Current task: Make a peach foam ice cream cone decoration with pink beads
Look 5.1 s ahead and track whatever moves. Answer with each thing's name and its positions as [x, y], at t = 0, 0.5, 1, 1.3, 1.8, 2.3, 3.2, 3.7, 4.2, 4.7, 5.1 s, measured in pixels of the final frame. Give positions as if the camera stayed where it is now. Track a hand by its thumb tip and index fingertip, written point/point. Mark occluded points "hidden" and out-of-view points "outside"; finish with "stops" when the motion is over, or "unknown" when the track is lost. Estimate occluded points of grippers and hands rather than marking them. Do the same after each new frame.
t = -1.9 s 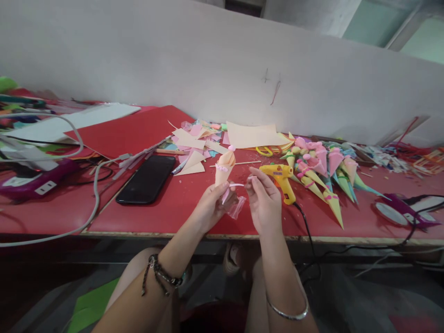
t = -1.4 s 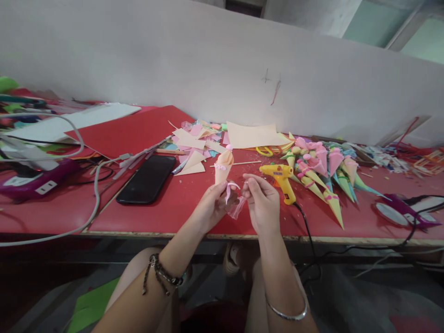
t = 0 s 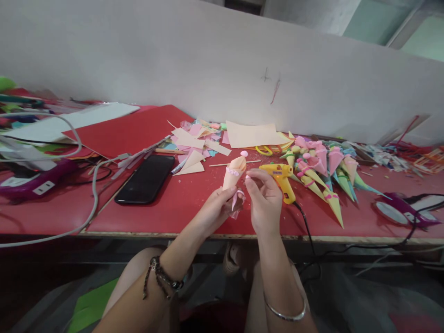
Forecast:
peach foam ice cream cone: [234, 174] [236, 176] [238, 177] [238, 178] [240, 180] [240, 180] [223, 169] stops
pink clay strip: [237, 198] [238, 203] [240, 206] [239, 207] [239, 209] [239, 210] [229, 190] [232, 187] [230, 197] [226, 197] [226, 197]
left hand: [240, 187]/[240, 201] [244, 191]/[243, 204] [247, 193]/[244, 206] [247, 195]/[245, 207] [247, 197]/[245, 208] [247, 199]/[245, 210] [232, 182]/[231, 196] [237, 182]/[227, 196] [237, 184]/[234, 201] [235, 181]/[229, 201] [232, 178]/[227, 202]
right hand: [248, 180]/[248, 177] [245, 180]/[243, 176] [249, 179]/[251, 168] [248, 181]/[249, 166] [247, 184]/[248, 168] [245, 184]/[247, 169] [236, 187]/[231, 179] [235, 186]/[233, 187] [256, 175]/[252, 181] [257, 176]/[250, 179] [251, 178]/[248, 175]

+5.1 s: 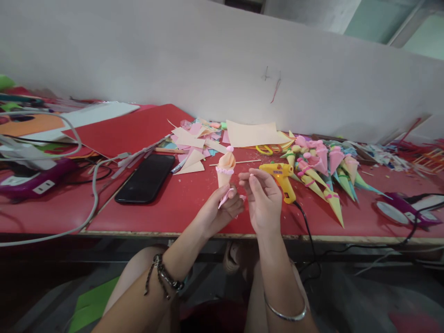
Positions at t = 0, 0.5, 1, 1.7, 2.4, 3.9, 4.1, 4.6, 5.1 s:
peach foam ice cream cone: [225, 170] [234, 176] [236, 179] [240, 184] [242, 186] [223, 170] [223, 170] [218, 170] [228, 173]
pink clay strip: [226, 197] [231, 208] [232, 212] [231, 219] [244, 224] [235, 183] [235, 184] [233, 182] hidden
left hand: [232, 178]/[227, 202] [240, 193]/[233, 212] [242, 198]/[232, 218] [241, 202]/[230, 222] [252, 211]/[248, 224] [237, 181]/[226, 196] [237, 180]/[225, 195] [235, 179]/[233, 187] [242, 186]/[237, 193]
right hand: [252, 177]/[249, 175] [244, 182]/[241, 181] [242, 185]/[244, 169] [247, 190]/[237, 175] [244, 193]/[239, 176] [241, 184]/[234, 182] [240, 185]/[230, 183] [255, 176]/[252, 170] [250, 177]/[251, 169]

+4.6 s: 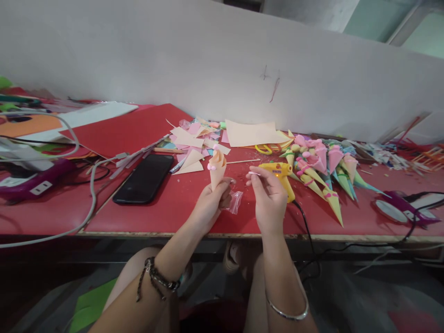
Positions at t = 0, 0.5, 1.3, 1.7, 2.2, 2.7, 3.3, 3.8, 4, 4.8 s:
peach foam ice cream cone: [216, 169] [226, 173] [227, 173] [231, 175] [232, 175] [233, 176] [238, 178] [237, 178] [239, 178] [219, 170]
left hand: [233, 179]/[231, 186] [241, 185]/[235, 193] [242, 186]/[235, 194] [241, 188]/[237, 196] [242, 187]/[234, 199] [247, 191]/[240, 203] [248, 193]/[246, 202] [247, 192]/[236, 204] [248, 193]/[238, 204] [234, 179]/[224, 194]
right hand: [254, 176]/[251, 170] [249, 176]/[250, 169] [252, 177]/[248, 169] [245, 178]/[243, 177] [239, 181]/[236, 177] [238, 180]/[237, 178] [238, 182]/[244, 165] [239, 183]/[241, 167] [240, 182]/[242, 167] [234, 185]/[228, 183]

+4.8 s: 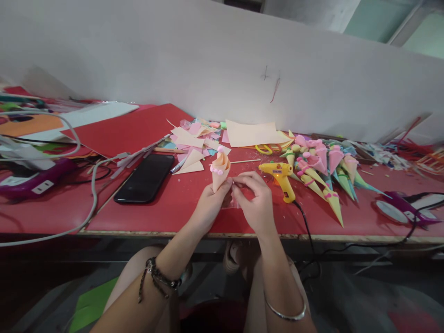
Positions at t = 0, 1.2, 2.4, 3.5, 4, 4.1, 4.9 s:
right hand: [234, 185]/[229, 183] [242, 178]/[241, 178] [249, 175]/[240, 178] [246, 178]/[243, 171] [248, 177]/[246, 170] [245, 178]/[245, 171] [254, 173]/[250, 186]

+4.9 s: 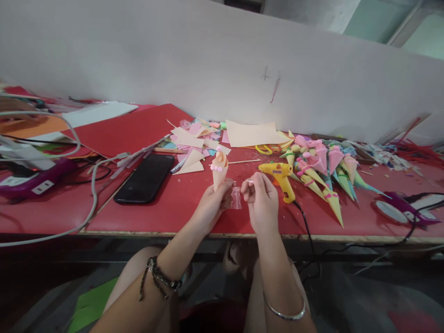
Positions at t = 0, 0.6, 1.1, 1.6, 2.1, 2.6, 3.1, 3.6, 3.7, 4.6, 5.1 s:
peach foam ice cream cone: [219, 169] [220, 169] [220, 169] [221, 169] [224, 171] [231, 174] [233, 175] [234, 176] [234, 176] [220, 170] [219, 169]
left hand: [236, 181]/[226, 193] [236, 180]/[224, 193] [237, 180]/[226, 192] [238, 181]/[226, 194] [240, 183]/[231, 193] [241, 184]/[233, 199] [245, 189]/[235, 200] [246, 195]/[242, 200] [246, 195]/[242, 201] [236, 180]/[226, 192] [235, 179]/[221, 195]
right hand: [254, 173]/[250, 186] [251, 175]/[247, 172] [250, 175]/[247, 169] [251, 175]/[248, 172] [245, 178]/[245, 173] [240, 180]/[237, 178] [241, 179]/[239, 178] [242, 178]/[244, 166] [242, 178]/[244, 167] [234, 183]/[228, 180] [237, 182]/[232, 182]

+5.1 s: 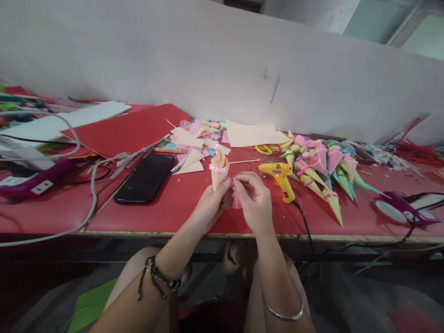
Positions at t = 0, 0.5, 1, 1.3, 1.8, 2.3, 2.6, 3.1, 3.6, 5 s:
peach foam ice cream cone: [219, 169] [217, 169] [217, 169] [218, 168] [217, 170] [217, 170] [219, 175] [232, 183] [229, 176] [233, 177]
pink clay strip: [233, 180] [233, 180] [235, 182] [235, 185] [233, 187] [233, 187] [235, 196] [245, 205] [242, 198] hidden
left hand: [235, 178]/[221, 195] [235, 180]/[227, 190] [237, 181]/[230, 190] [238, 181]/[227, 192] [235, 180]/[233, 192] [234, 181]/[230, 196] [234, 188]/[232, 201] [248, 198]/[241, 205] [244, 191]/[238, 201] [250, 195]/[236, 203]
right hand: [237, 182]/[232, 182] [234, 184]/[229, 181] [237, 184]/[231, 181] [241, 181]/[238, 182] [259, 173]/[254, 172] [249, 177]/[249, 169] [254, 175]/[248, 177] [251, 176]/[244, 179] [251, 178]/[248, 174] [241, 183]/[243, 183]

